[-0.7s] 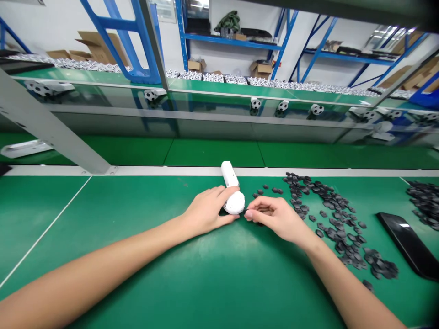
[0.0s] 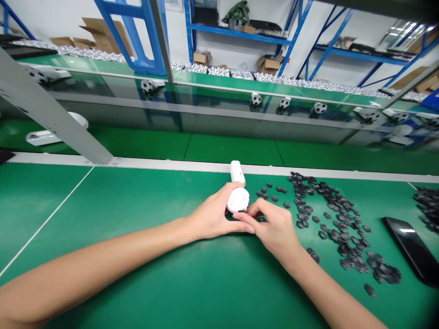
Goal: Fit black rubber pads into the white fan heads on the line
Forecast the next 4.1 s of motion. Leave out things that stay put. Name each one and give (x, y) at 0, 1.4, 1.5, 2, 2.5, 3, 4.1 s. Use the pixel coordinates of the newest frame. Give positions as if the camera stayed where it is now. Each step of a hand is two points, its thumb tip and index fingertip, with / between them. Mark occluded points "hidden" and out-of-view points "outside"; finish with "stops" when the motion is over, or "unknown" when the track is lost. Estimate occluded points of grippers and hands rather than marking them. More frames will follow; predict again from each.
white handheld fan: (238, 189) (226, 184) (225, 184) (228, 177) (233, 180) (235, 184) (237, 184)
black rubber pad: hidden (265, 189) (264, 189) (249, 207) (241, 209) (238, 213) hidden
left hand: (254, 233)/(244, 188) (232, 191)/(232, 177) (230, 191)/(231, 175) (237, 209)/(235, 187) (251, 229)/(247, 196) (250, 226)/(245, 206) (241, 213)/(238, 172)
right hand: (238, 215)/(251, 221) (270, 192)/(263, 188) (268, 191)/(263, 190) (249, 208)/(250, 213) (241, 210)/(244, 215) (238, 214)/(246, 221) (265, 185)/(264, 192)

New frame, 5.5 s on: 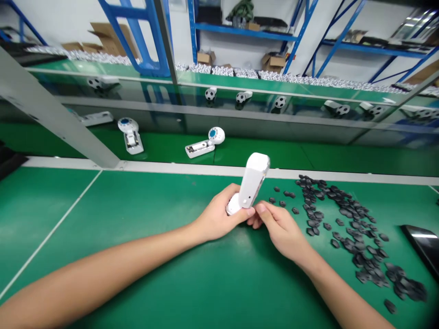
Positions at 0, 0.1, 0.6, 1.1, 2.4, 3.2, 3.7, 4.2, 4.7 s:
white handheld fan: (249, 186) (241, 178) (231, 107) (350, 152) stops
white handheld fan: (206, 143) (206, 143) (206, 143) (228, 144) (229, 204) (239, 218) (241, 220) (231, 215) (230, 209)
black rubber pad: hidden hidden hidden hidden (272, 203) (255, 204) (258, 204) hidden hidden
left hand: (255, 210)/(249, 200) (247, 199)/(241, 193) (194, 134)/(183, 137) (237, 147)/(232, 139) (254, 199)/(241, 174) (252, 188)/(252, 186) (269, 212)/(256, 190) (258, 194)/(251, 187) (256, 191)/(250, 180)
right hand: (257, 207)/(253, 221) (270, 201)/(256, 210) (277, 199)/(271, 198) (279, 194)/(271, 198) (279, 204)/(270, 202) (256, 207)/(257, 210) (260, 206)/(261, 211) (282, 207)/(275, 206) (276, 218)/(278, 219)

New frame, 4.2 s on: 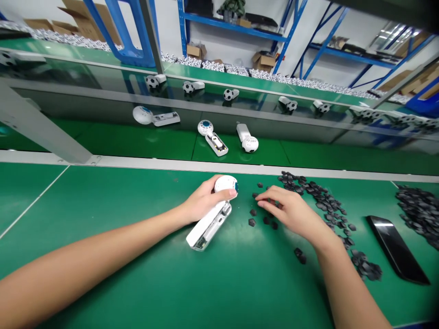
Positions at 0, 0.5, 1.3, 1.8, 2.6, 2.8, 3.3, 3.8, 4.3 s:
white handheld fan: (215, 212) (214, 206) (229, 191) (234, 202) (224, 192) (221, 188) (229, 189) (233, 192) (232, 191)
black rubber pad: (252, 222) (252, 222) (252, 222) (252, 222) (253, 221) (253, 221) (250, 207) (244, 212) (238, 211)
left hand: (238, 190)/(233, 184) (235, 187)/(232, 176) (243, 207)/(238, 175) (252, 234)/(242, 185) (243, 194)/(234, 190) (241, 186)/(233, 183) (240, 210)/(238, 174) (240, 220)/(240, 187) (251, 228)/(237, 185)
right hand: (262, 203)/(256, 202) (257, 213)/(258, 215) (252, 214)/(246, 214) (241, 215)/(245, 221) (257, 224)/(256, 223) (255, 224)/(252, 223) (251, 207)/(248, 208) (244, 216)/(247, 221) (236, 214)/(246, 222)

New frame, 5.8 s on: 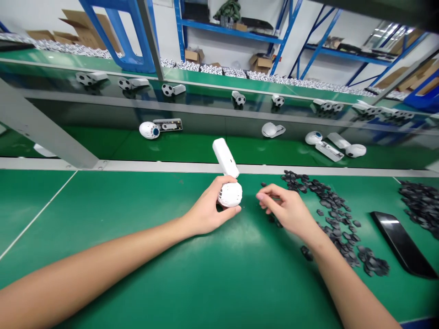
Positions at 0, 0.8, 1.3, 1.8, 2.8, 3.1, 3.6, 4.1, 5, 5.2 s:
white handheld fan: (228, 176) (234, 182) (242, 184) (228, 176) (241, 191) (234, 185) (204, 141) (250, 129) stops
white handheld fan: (43, 150) (43, 150) (43, 150) (43, 150) (43, 150) (43, 150) (43, 150) (163, 145) (271, 222) (255, 234)
black rubber pad: (259, 196) (240, 211) hidden hidden hidden hidden hidden hidden hidden hidden
left hand: (239, 209)/(236, 184) (252, 228)/(246, 203) (241, 211)/(242, 208) (240, 209)/(237, 179) (239, 218)/(244, 203) (242, 217)/(245, 201) (215, 158)/(213, 156) (183, 135)/(173, 130) (232, 225)/(256, 206) (246, 246)/(251, 187)
right hand: (258, 195)/(257, 199) (236, 215)/(248, 224) (283, 193)/(277, 195) (271, 197)/(269, 197) (237, 215)/(247, 215) (236, 207)/(246, 215) (284, 181)/(268, 188) (269, 192)/(265, 201) (261, 215)/(259, 179) (277, 240)/(253, 191)

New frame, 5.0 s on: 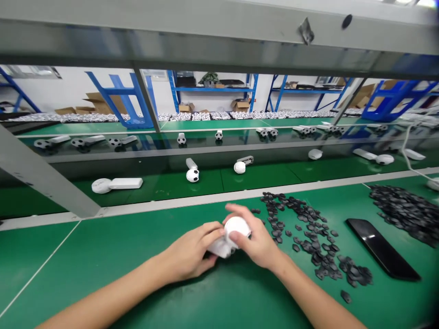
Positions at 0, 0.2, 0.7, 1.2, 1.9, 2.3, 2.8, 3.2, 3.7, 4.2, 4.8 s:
white handheld fan: (229, 238) (222, 251) (207, 235) (196, 234) (195, 238) (194, 237) (195, 240) (191, 237) (192, 224) (203, 227) (208, 228)
black rubber pad: hidden hidden hidden (255, 211) (224, 229) (224, 228) hidden hidden hidden hidden hidden
black rubber pad: hidden hidden hidden hidden hidden hidden (243, 208) (246, 206) (232, 225) (225, 232) hidden
left hand: (214, 250)/(226, 228) (227, 269)/(225, 212) (221, 224)/(220, 227) (213, 212)/(216, 209) (218, 216)/(222, 213) (230, 235)/(224, 219) (228, 231)/(225, 221) (219, 217)/(221, 217) (217, 220)/(217, 201) (230, 249)/(226, 213) (231, 244)/(228, 222)
right hand: (230, 235)/(228, 205) (232, 252)/(220, 215) (258, 211)/(256, 211) (260, 213)/(256, 213) (227, 229)/(229, 235) (225, 230)/(232, 235) (249, 208)/(246, 213) (246, 206)/(246, 208) (232, 225)/(230, 229) (222, 235)/(228, 240) (234, 223)/(235, 237)

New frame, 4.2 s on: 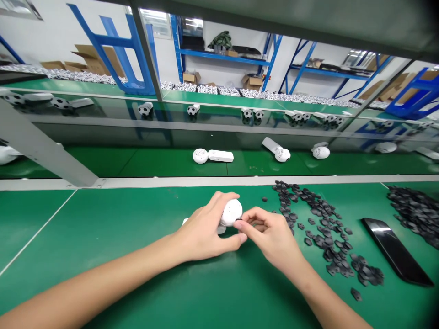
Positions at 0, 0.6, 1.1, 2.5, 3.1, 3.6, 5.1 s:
white handheld fan: (226, 218) (228, 221) (226, 214) (223, 200) (225, 203) (221, 205) (224, 195)
left hand: (244, 239)/(240, 199) (245, 234)/(241, 209) (238, 238)/(248, 210) (245, 230)/(233, 198) (239, 223)/(235, 202) (234, 224)/(232, 205) (237, 214)/(238, 205)
right hand: (236, 223)/(241, 228) (249, 212)/(248, 226) (265, 200)/(264, 200) (230, 219)/(246, 230) (265, 201)/(265, 212) (277, 209)/(288, 220) (240, 209)/(243, 225)

